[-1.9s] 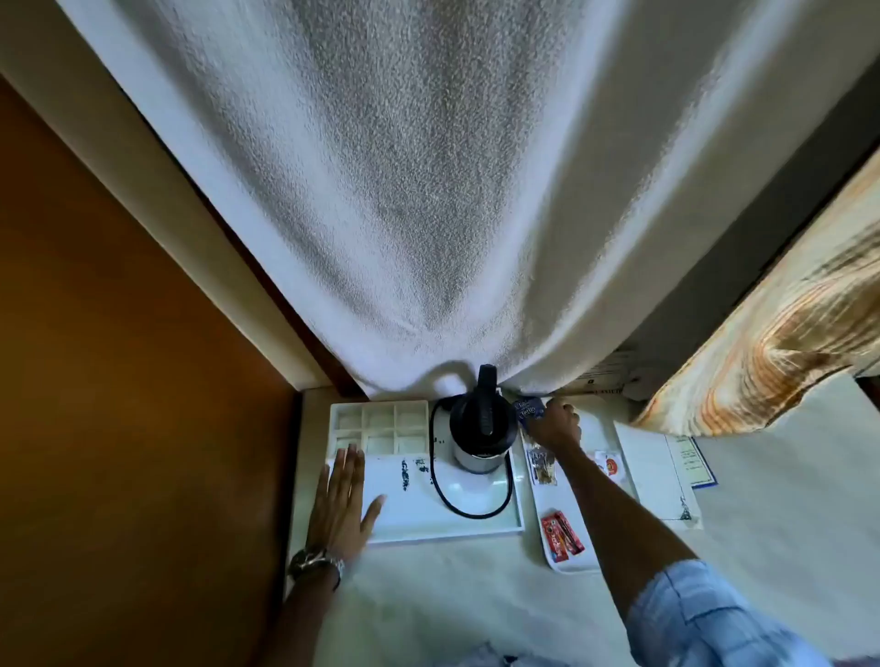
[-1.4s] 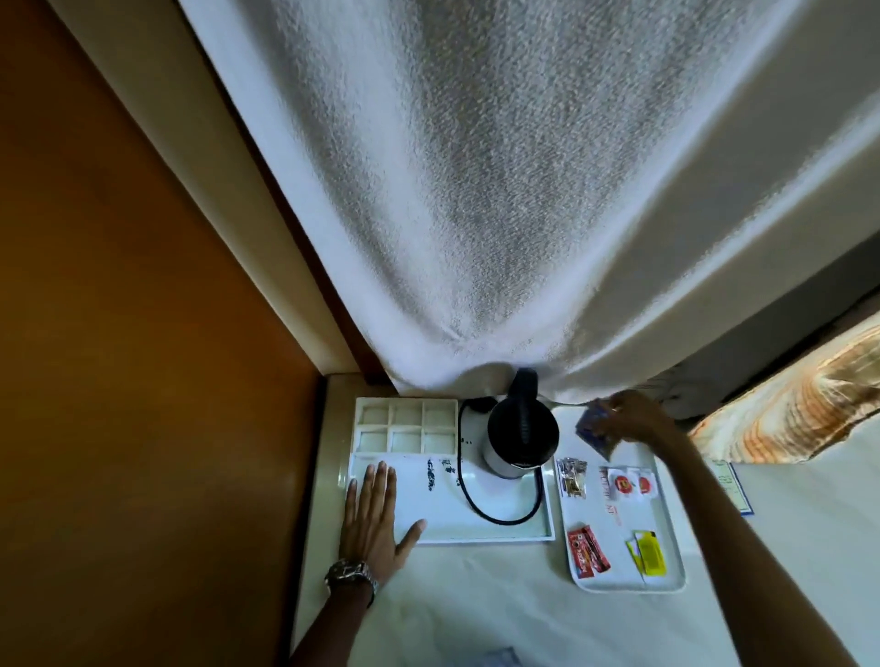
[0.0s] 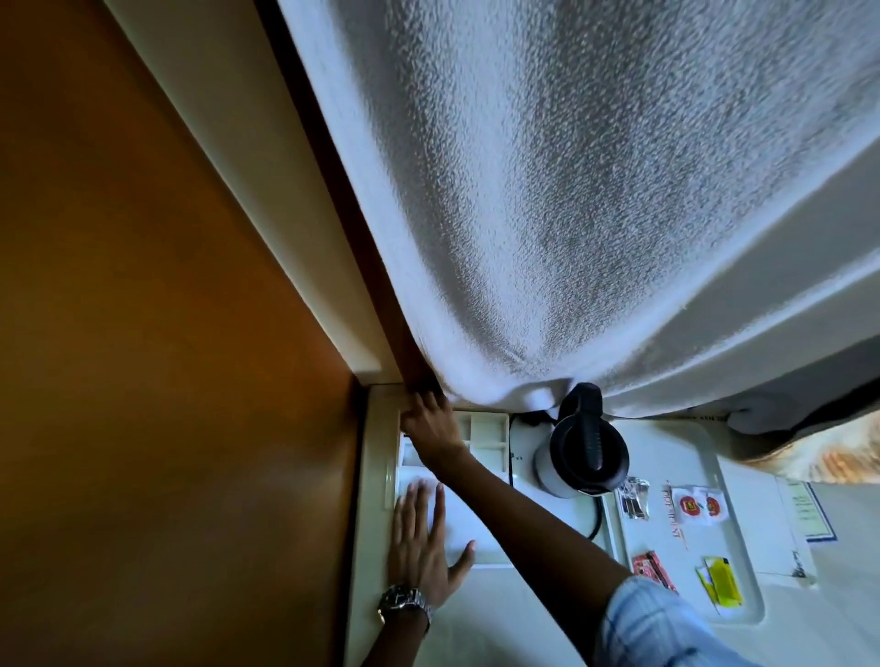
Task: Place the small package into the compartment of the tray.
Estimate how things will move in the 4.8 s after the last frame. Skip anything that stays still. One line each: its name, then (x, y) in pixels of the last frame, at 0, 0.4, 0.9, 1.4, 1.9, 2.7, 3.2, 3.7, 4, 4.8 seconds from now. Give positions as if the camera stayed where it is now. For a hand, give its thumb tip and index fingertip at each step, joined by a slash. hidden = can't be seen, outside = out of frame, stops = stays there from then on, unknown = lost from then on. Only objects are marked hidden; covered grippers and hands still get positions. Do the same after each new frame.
silver sachets: (634, 498) (634, 498) (636, 488) (527, 527) (458, 440) stops
red sachets: (653, 571) (653, 571) (653, 571) (653, 571) (653, 571) (653, 571) (637, 572) (510, 528) (460, 475) (462, 474)
left hand: (471, 542)/(438, 497) (470, 541)/(431, 492) (488, 555)/(445, 491) (487, 541)/(449, 489) (473, 543)/(443, 488) (478, 541)/(439, 485) (480, 550)/(450, 496) (482, 553)/(451, 499) (481, 552)/(451, 497) (475, 552)/(441, 494)
right hand: (426, 450)/(421, 439) (525, 527)/(538, 543) (651, 505)/(656, 504) (531, 545)/(523, 545) (465, 440)/(466, 444) (547, 517)/(540, 526) (657, 651)/(645, 601) (513, 536)/(524, 532) (463, 475)/(466, 480) (704, 518)/(729, 522)

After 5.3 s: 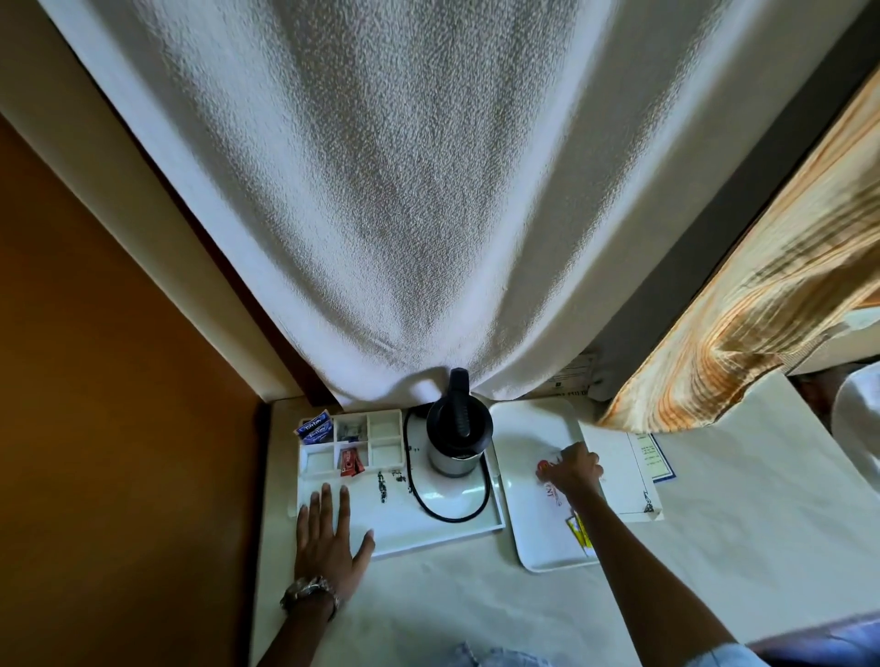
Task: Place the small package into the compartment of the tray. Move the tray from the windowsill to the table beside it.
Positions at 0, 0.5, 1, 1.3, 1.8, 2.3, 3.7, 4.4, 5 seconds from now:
white sachets with orange logos: (549, 466) (517, 474) (417, 481) (384, 443) (383, 428) stops
left hand: (368, 530)/(338, 485) (369, 528)/(341, 484) (368, 527)/(340, 484) (374, 536)/(349, 497) (369, 536)/(343, 497) (372, 536)/(344, 483) (374, 531)/(344, 485) (351, 513)/(330, 491) (299, 511)/(280, 479)
right hand: (546, 475)/(566, 466) (515, 480)/(530, 468) (415, 484)/(409, 481) (377, 441)/(376, 445) (373, 428)/(370, 438) (388, 430)/(386, 433) (565, 528)/(555, 508) (396, 487)/(379, 449) (471, 504)/(480, 486)

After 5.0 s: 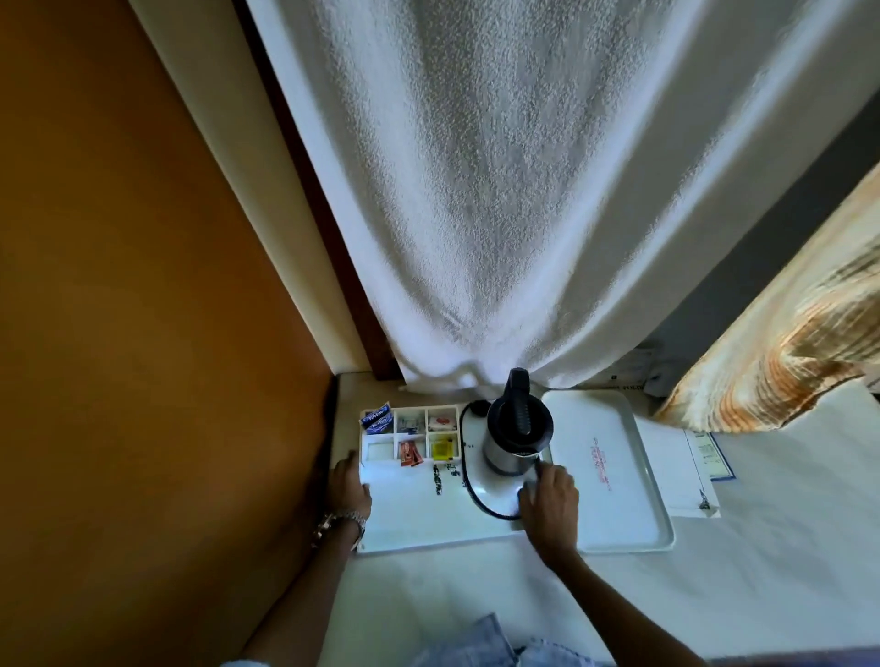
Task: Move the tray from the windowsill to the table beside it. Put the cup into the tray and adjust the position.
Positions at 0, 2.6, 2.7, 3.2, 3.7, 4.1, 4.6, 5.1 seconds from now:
blue sachets: (377, 418) outside outside outside stops
silver sachets: (410, 424) outside outside outside stops
red sachets: (410, 452) outside outside outside stops
white sachets with orange logos: (441, 421) outside outside outside stops
yellow tea bags: (441, 448) outside outside outside stops
white compartment tray: (455, 477) outside outside outside outside stops
steel kettle with black lid: (518, 428) outside outside outside stops
left hand: (365, 480)/(349, 450) outside outside outside outside outside outside outside
right hand: (527, 490)/(537, 475) outside outside outside outside outside outside outside

